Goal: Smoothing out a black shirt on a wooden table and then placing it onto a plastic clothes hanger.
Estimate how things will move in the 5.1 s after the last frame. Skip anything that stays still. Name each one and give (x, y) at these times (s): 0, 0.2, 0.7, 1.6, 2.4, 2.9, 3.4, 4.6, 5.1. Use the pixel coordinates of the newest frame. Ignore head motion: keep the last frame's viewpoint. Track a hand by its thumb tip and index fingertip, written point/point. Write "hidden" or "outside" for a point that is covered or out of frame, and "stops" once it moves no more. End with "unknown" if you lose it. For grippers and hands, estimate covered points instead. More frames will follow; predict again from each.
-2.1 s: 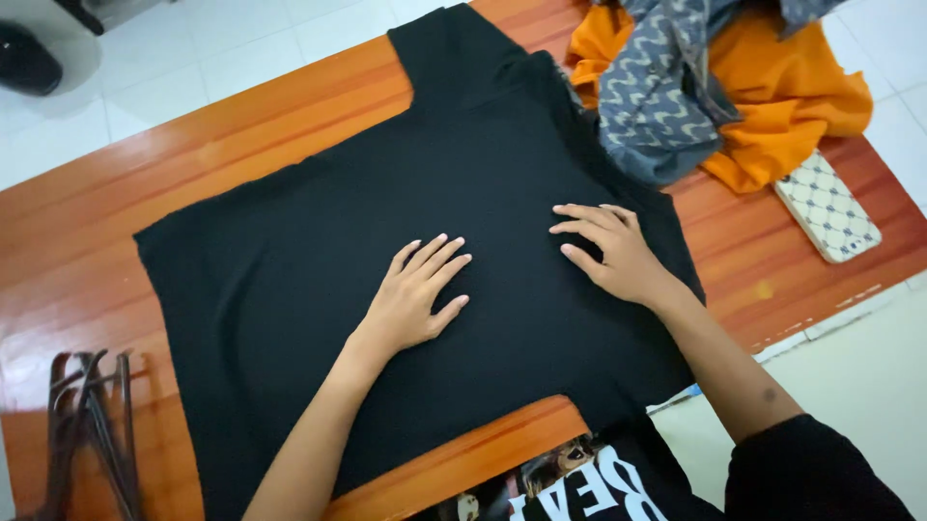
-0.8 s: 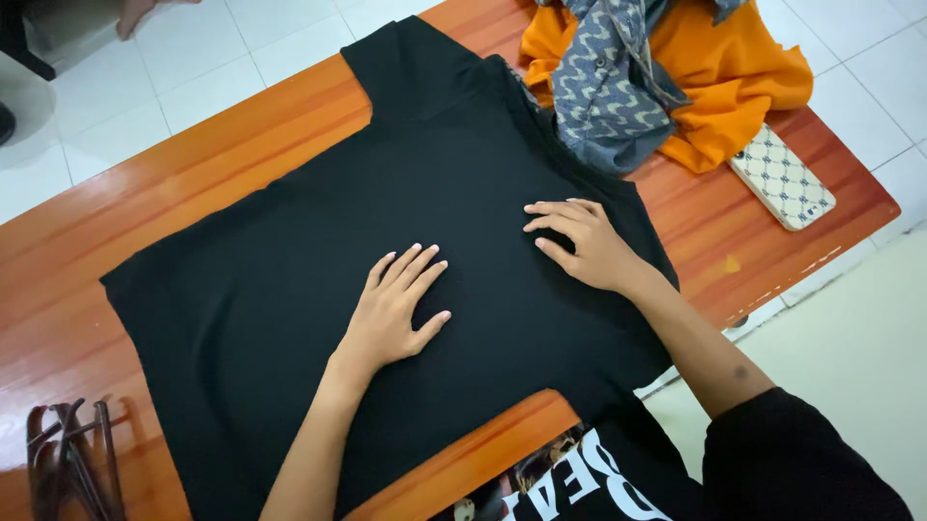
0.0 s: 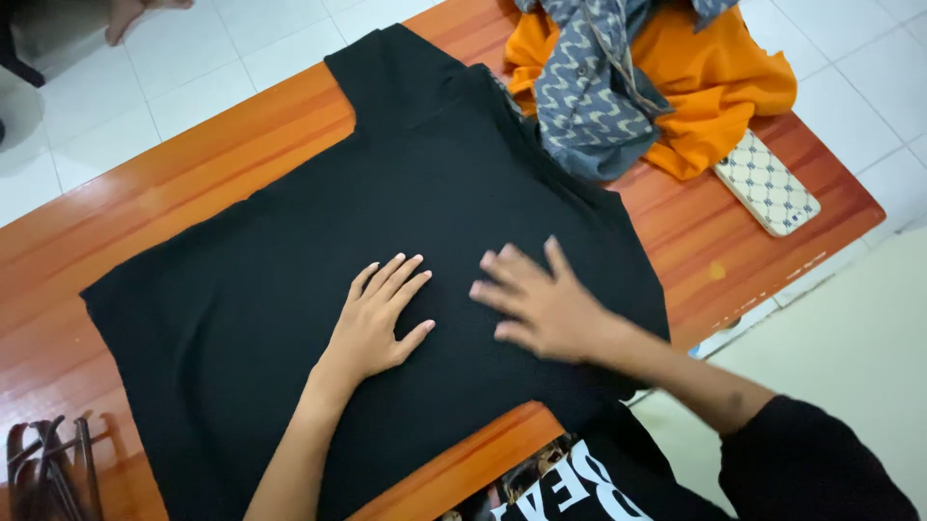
left hand: (431, 324)/(426, 273) (431, 324)/(425, 274) (429, 320)/(422, 276) (426, 314)/(421, 273) (428, 315)/(424, 276) (426, 314)/(423, 273) (424, 309)/(420, 267) (425, 309)/(423, 268) (413, 305)/(416, 270)
right hand: (499, 335)/(479, 289) (530, 261)/(532, 208) (516, 269)/(518, 211) (524, 246)/(521, 199) (522, 250)/(520, 200) (497, 382)/(467, 341) (470, 428)/(441, 382) (468, 386)/(447, 336) (409, 427)/(392, 364)

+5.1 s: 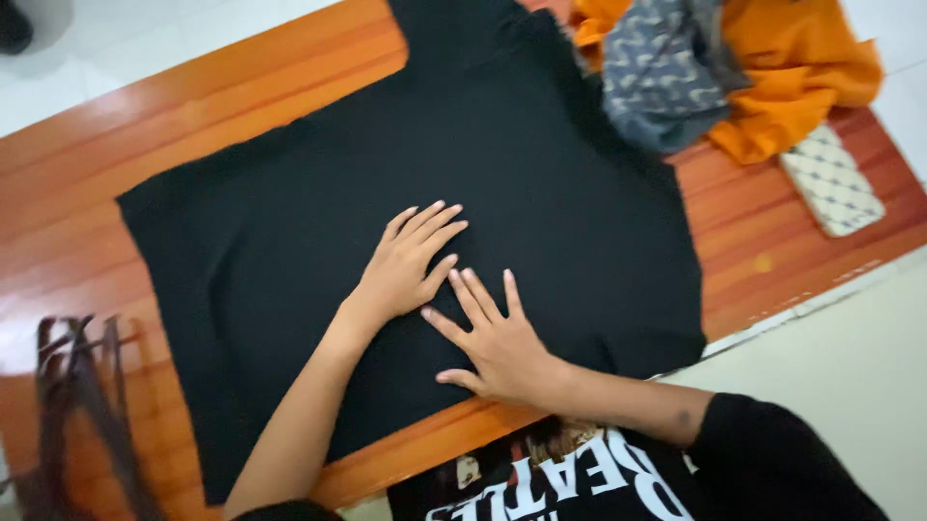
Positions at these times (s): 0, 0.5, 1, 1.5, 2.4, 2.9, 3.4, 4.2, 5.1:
black t-shirt: (420, 236) (425, 250) (440, 255) (439, 253) (440, 248) (437, 252) (417, 251) (410, 249) (418, 250)
left hand: (454, 259)/(461, 224) (408, 238)/(416, 208) (226, 221)/(209, 220) (224, 217)/(214, 225) (213, 212)/(212, 219) (212, 219)/(209, 226) (215, 225)/(206, 227) (201, 223)/(196, 229) (205, 220)/(204, 221)
right hand: (437, 376)/(427, 313) (422, 368)/(404, 297) (338, 460)/(285, 421) (335, 437)/(284, 396) (331, 401)/(285, 358) (272, 342)/(238, 293) (293, 381)/(253, 355) (312, 416)/(279, 417) (289, 343)/(248, 310)

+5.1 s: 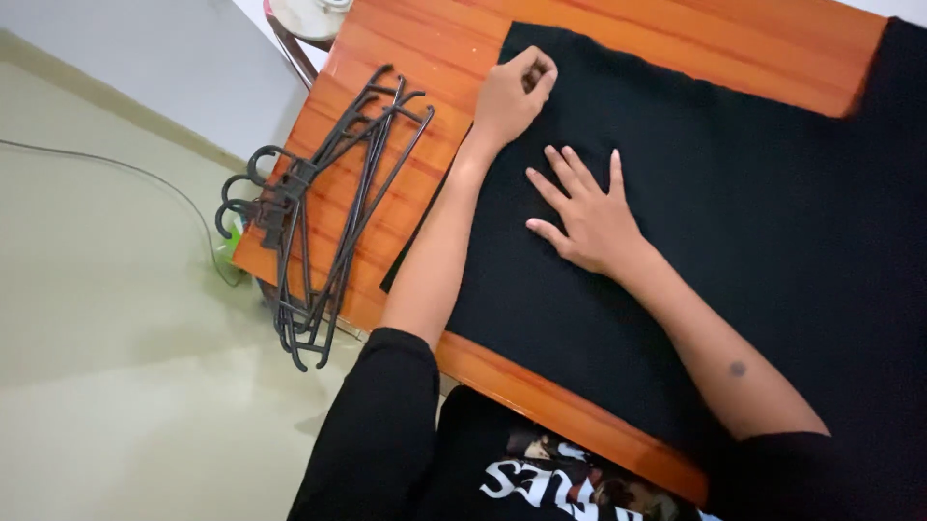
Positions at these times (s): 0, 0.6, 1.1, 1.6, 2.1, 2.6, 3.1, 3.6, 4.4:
black t-shirt: (710, 260) (692, 284) (694, 273) (684, 272) (696, 269) (700, 272) (702, 280) (693, 271) (687, 281)
left hand: (551, 73)/(547, 72) (548, 78)/(542, 77) (534, 70)/(530, 72) (531, 65)/(526, 68) (532, 69)/(528, 71) (535, 69)/(529, 72) (533, 71)/(529, 73) stops
right hand: (526, 232)/(523, 179) (512, 255)/(505, 208) (505, 260)/(496, 209) (497, 279)/(482, 228) (508, 258)/(499, 207) (500, 279)/(488, 225) (475, 312)/(461, 254) (476, 324)/(455, 271) (516, 243)/(519, 181)

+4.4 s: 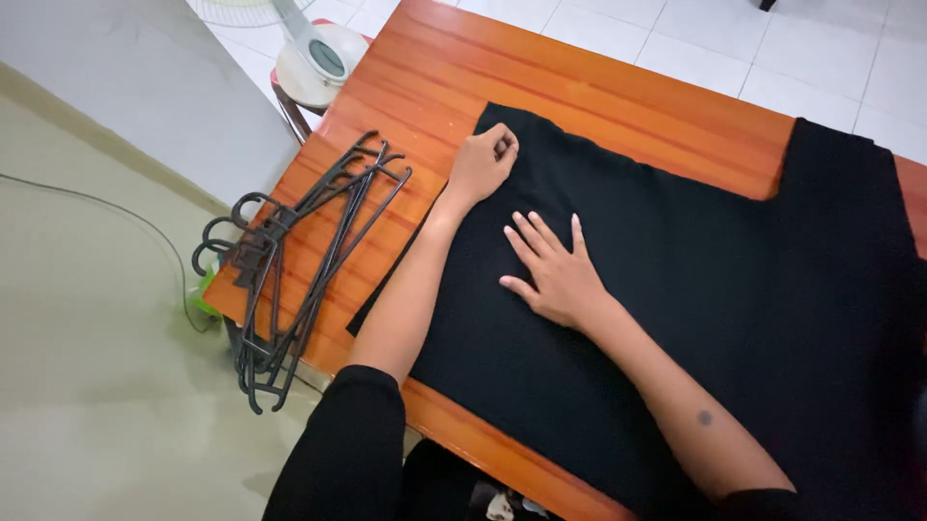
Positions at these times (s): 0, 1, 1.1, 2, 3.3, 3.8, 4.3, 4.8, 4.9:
right hand: (498, 288)/(503, 233) (490, 297)/(491, 245) (471, 322)/(472, 268) (477, 316)/(476, 257) (473, 328)/(460, 285) (521, 283)/(543, 268) (443, 357)/(432, 318) (436, 376)/(426, 315) (445, 355)/(430, 302)

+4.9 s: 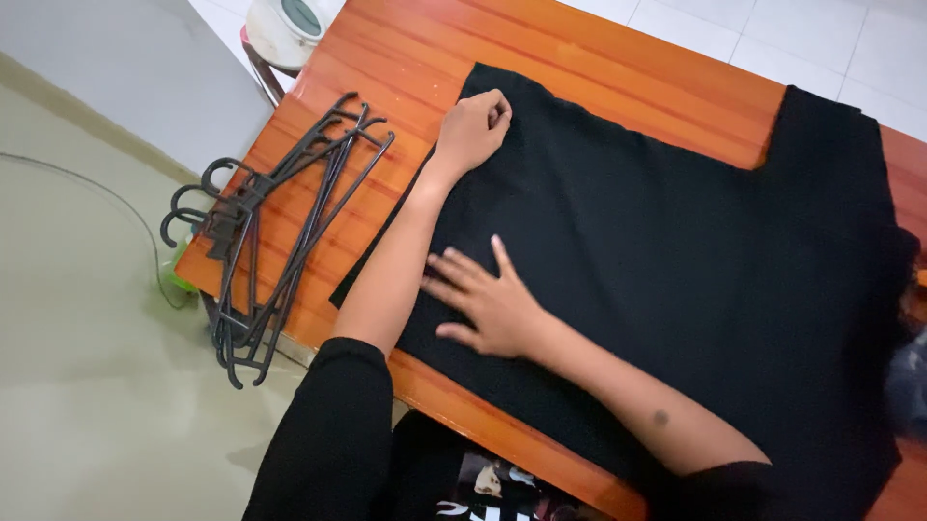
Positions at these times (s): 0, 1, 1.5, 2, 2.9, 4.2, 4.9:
black t-shirt: (636, 301) (649, 314) (648, 297) (647, 300) (639, 304) (639, 290) (639, 279)
right hand: (439, 333)/(422, 278) (477, 291)/(470, 244) (433, 361)/(417, 311) (431, 353)/(424, 285) (468, 271)/(475, 218) (474, 380)/(462, 325) (793, 421)/(840, 394)

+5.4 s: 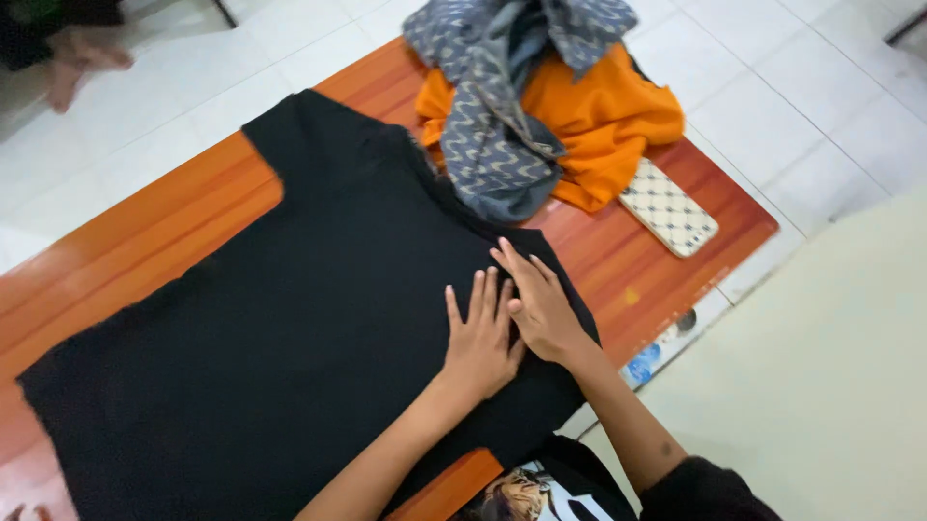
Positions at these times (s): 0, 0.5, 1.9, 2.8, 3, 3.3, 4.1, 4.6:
black t-shirt: (319, 355) (325, 357) (333, 328) (328, 327) (324, 327) (325, 339) stops
left hand: (526, 336)/(506, 283) (402, 403)/(376, 357) (167, 445)/(163, 424) (362, 331)/(333, 297) (517, 317)/(504, 269) (427, 349)/(410, 304) (185, 473)/(180, 436) (181, 467)/(161, 443)
right hand: (511, 302)/(506, 243) (494, 309)/(494, 263) (291, 444)/(259, 396) (503, 285)/(511, 239) (512, 274)/(513, 235) (511, 279)/(511, 240) (330, 413)/(303, 356) (241, 485)/(210, 434)

